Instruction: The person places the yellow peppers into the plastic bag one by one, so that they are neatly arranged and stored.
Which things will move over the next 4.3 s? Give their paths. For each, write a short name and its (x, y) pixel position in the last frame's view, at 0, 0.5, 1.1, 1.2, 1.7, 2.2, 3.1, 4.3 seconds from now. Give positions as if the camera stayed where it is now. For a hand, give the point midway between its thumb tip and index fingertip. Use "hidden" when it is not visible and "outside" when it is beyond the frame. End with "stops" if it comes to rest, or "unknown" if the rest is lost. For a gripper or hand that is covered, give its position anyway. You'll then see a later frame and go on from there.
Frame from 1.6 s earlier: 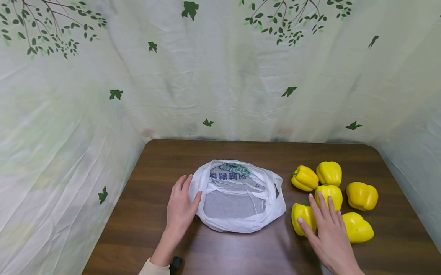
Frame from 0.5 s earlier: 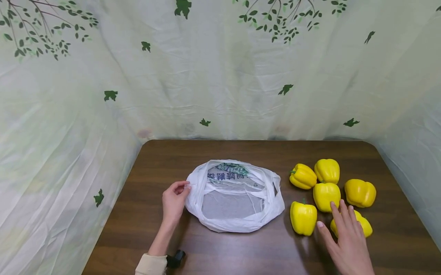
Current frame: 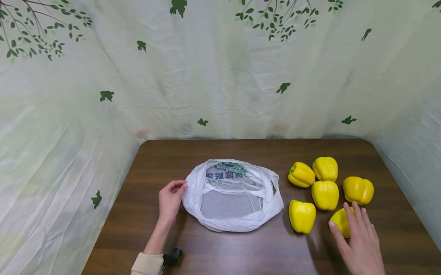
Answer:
yellow bell pepper: (345, 222) (346, 222) (347, 222) (347, 222) (347, 219) (347, 220) (351, 215) (333, 203)
right hand: (333, 212) (346, 213) (352, 214) (351, 214) (351, 216) (351, 215) (358, 212) (335, 198)

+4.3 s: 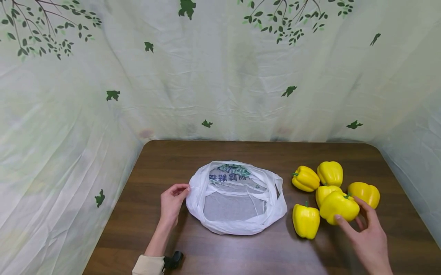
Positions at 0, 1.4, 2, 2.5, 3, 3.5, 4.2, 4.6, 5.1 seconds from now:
yellow bell pepper: (339, 209) (326, 200) (318, 196) (310, 193) (301, 189) (290, 186) (277, 182) (269, 180) (263, 176)
right hand: (340, 204) (324, 194) (317, 190) (308, 188) (299, 185) (288, 181) (272, 177) (264, 176) (258, 174)

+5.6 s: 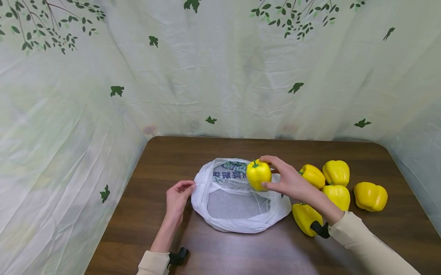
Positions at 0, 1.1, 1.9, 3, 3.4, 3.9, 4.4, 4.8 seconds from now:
yellow bell pepper: (258, 175) (248, 172) (240, 174) (230, 174) (225, 175) (223, 176) stops
right hand: (254, 172) (244, 169) (236, 170) (226, 170) (221, 171) (219, 172) stops

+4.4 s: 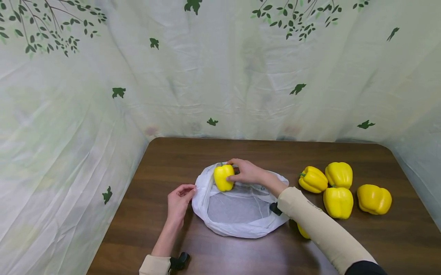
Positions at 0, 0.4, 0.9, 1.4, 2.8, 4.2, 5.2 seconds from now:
right hand: (220, 172) (219, 171) (219, 171) (220, 170) (240, 169) (272, 192) (293, 202)

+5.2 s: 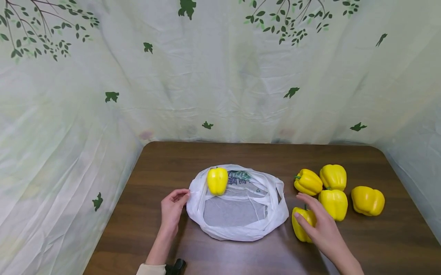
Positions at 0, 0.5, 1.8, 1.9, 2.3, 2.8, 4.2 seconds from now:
yellow bell pepper: (304, 225) (304, 223) (305, 223) (305, 223) (304, 222) (306, 219) (297, 203)
right hand: (288, 205) (295, 209) (302, 213) (302, 213) (301, 212) (302, 210) (294, 199)

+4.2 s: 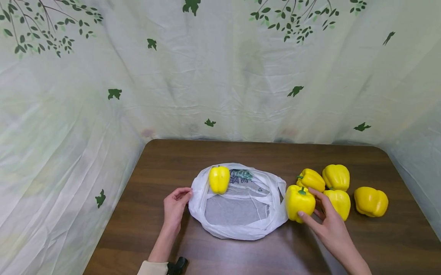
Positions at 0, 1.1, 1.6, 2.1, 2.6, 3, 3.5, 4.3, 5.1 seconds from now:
yellow bell pepper: (300, 203) (282, 192) (274, 190) (265, 190) (258, 189) (253, 187) (249, 185) (246, 182) (240, 180)
right hand: (296, 199) (278, 191) (269, 188) (260, 188) (253, 185) (247, 181) (245, 178) (242, 174) (236, 173)

